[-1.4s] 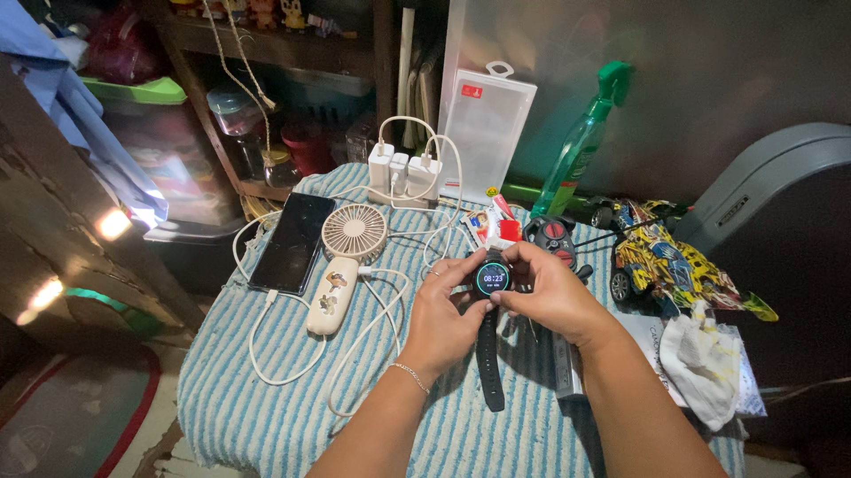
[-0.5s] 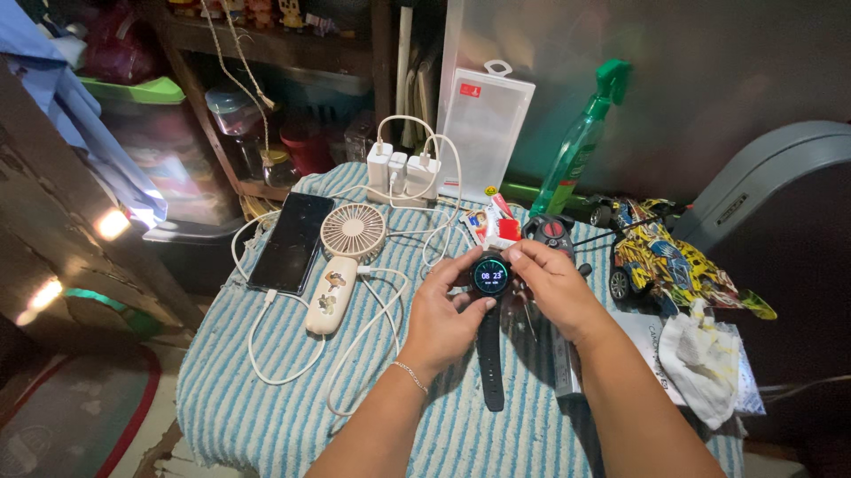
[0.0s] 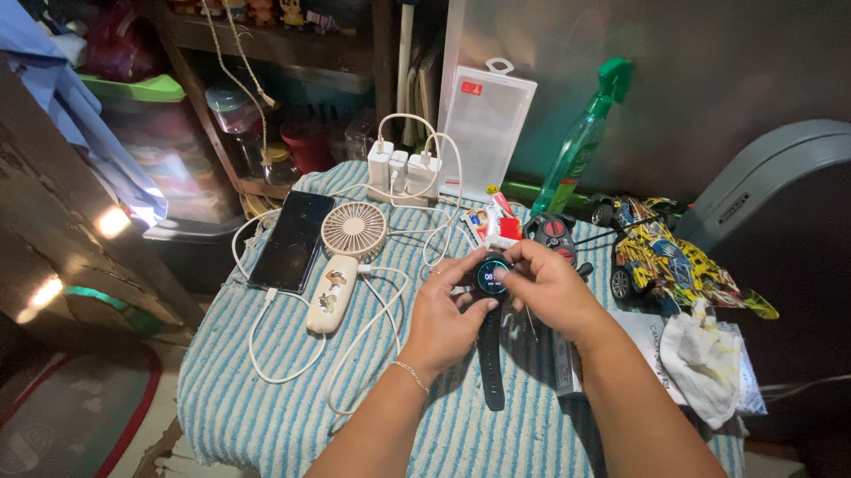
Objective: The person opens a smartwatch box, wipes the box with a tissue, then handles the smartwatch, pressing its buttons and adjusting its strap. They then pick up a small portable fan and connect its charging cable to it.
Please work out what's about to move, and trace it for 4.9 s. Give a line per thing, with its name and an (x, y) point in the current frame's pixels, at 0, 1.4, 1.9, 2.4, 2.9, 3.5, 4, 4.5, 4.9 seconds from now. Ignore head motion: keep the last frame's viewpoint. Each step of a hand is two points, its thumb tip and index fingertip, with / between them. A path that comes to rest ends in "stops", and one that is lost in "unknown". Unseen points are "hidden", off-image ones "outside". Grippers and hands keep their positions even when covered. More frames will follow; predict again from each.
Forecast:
left hand: (494, 306)/(489, 250) (492, 305)/(485, 248) (492, 304)/(485, 248) (488, 303)/(487, 249) (492, 304)/(484, 249) (486, 294)/(478, 259) (489, 293)/(482, 261) (480, 282)/(480, 259) (475, 277)/(474, 256)
right hand: (499, 276)/(498, 266) (501, 274)/(499, 264) (502, 271)/(499, 262) (486, 281)/(499, 264) (515, 269)/(499, 262) (507, 267)/(494, 252) (503, 276)/(489, 256) (504, 274)/(484, 263) (509, 268)/(489, 258)

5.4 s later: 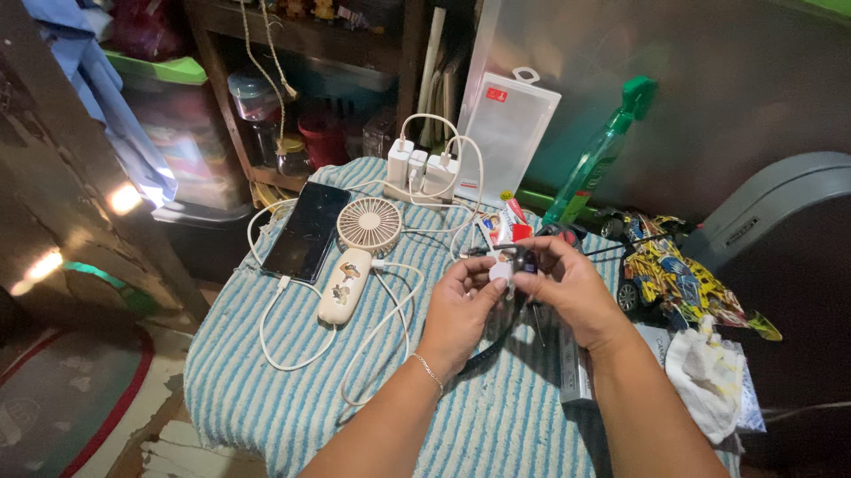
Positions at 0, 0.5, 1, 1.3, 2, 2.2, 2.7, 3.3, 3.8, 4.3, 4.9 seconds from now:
right hand: (520, 278)/(519, 247) (532, 269)/(542, 257) (536, 263)/(544, 256) (526, 272)/(539, 255) (521, 281)/(515, 246) (524, 271)/(515, 244) (513, 274)/(516, 252) (542, 271)/(515, 250) (538, 281)/(520, 242) (532, 278)/(516, 243) (539, 272)/(533, 229)

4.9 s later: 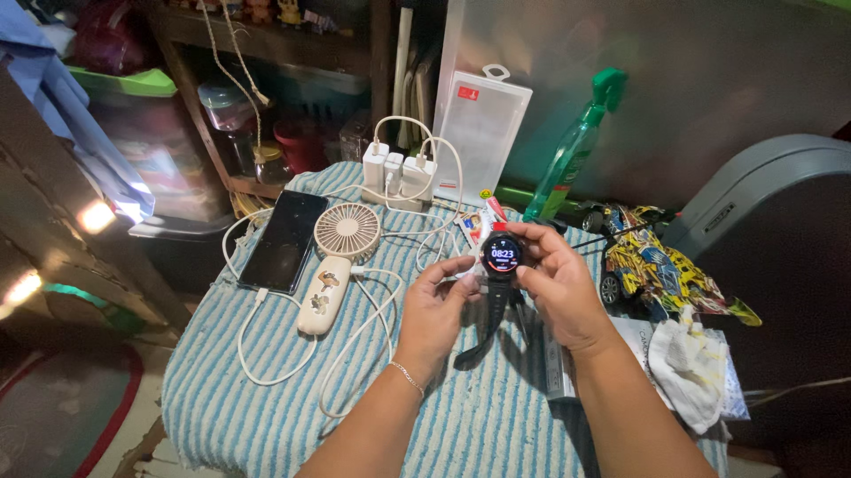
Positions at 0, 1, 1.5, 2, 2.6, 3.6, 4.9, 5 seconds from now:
black smartwatch: (501, 255) (492, 258) (487, 262) (485, 270) (486, 272) (484, 278) (469, 288) (470, 288)
left hand: (474, 281)/(473, 262) (469, 275)/(475, 256) (464, 272)/(474, 254) (470, 276)/(474, 257) (470, 279)/(473, 258) (469, 281)/(474, 265) (465, 292)/(455, 276) (469, 299)/(457, 281)
right hand: (515, 271)/(508, 229) (504, 270)/(497, 235) (500, 277)/(492, 241) (499, 274)/(490, 247) (503, 268)/(496, 249) (491, 285)/(487, 243) (481, 262)/(495, 231) (479, 264)/(494, 234)

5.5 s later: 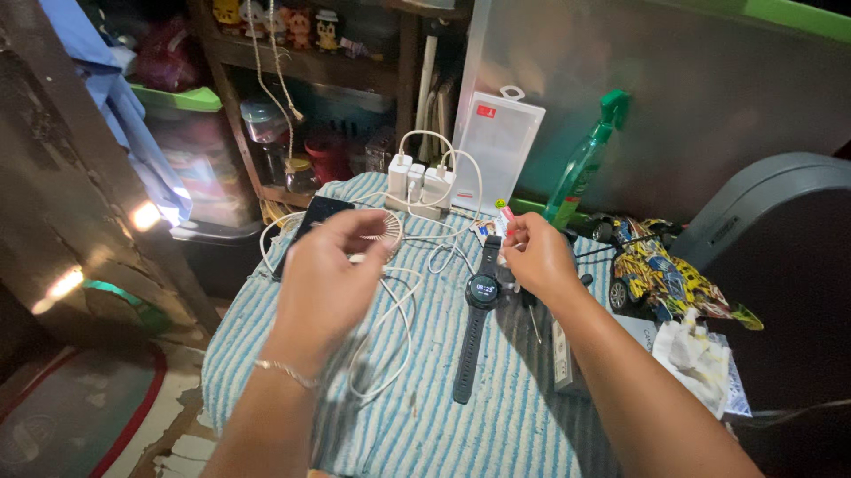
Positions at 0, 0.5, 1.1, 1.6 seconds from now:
cream portable fan: (375, 250) (358, 263) (357, 236) (399, 208)
white fan charging cable: (386, 325) (386, 325) (396, 372) (416, 408)
left hand: (389, 244)/(383, 219) (370, 277)/(348, 253) (375, 261)/(349, 236) (399, 217)/(408, 207)
right hand: (503, 251)/(511, 230) (436, 240)/(438, 218) (421, 253)/(422, 244) (439, 232)/(437, 231)

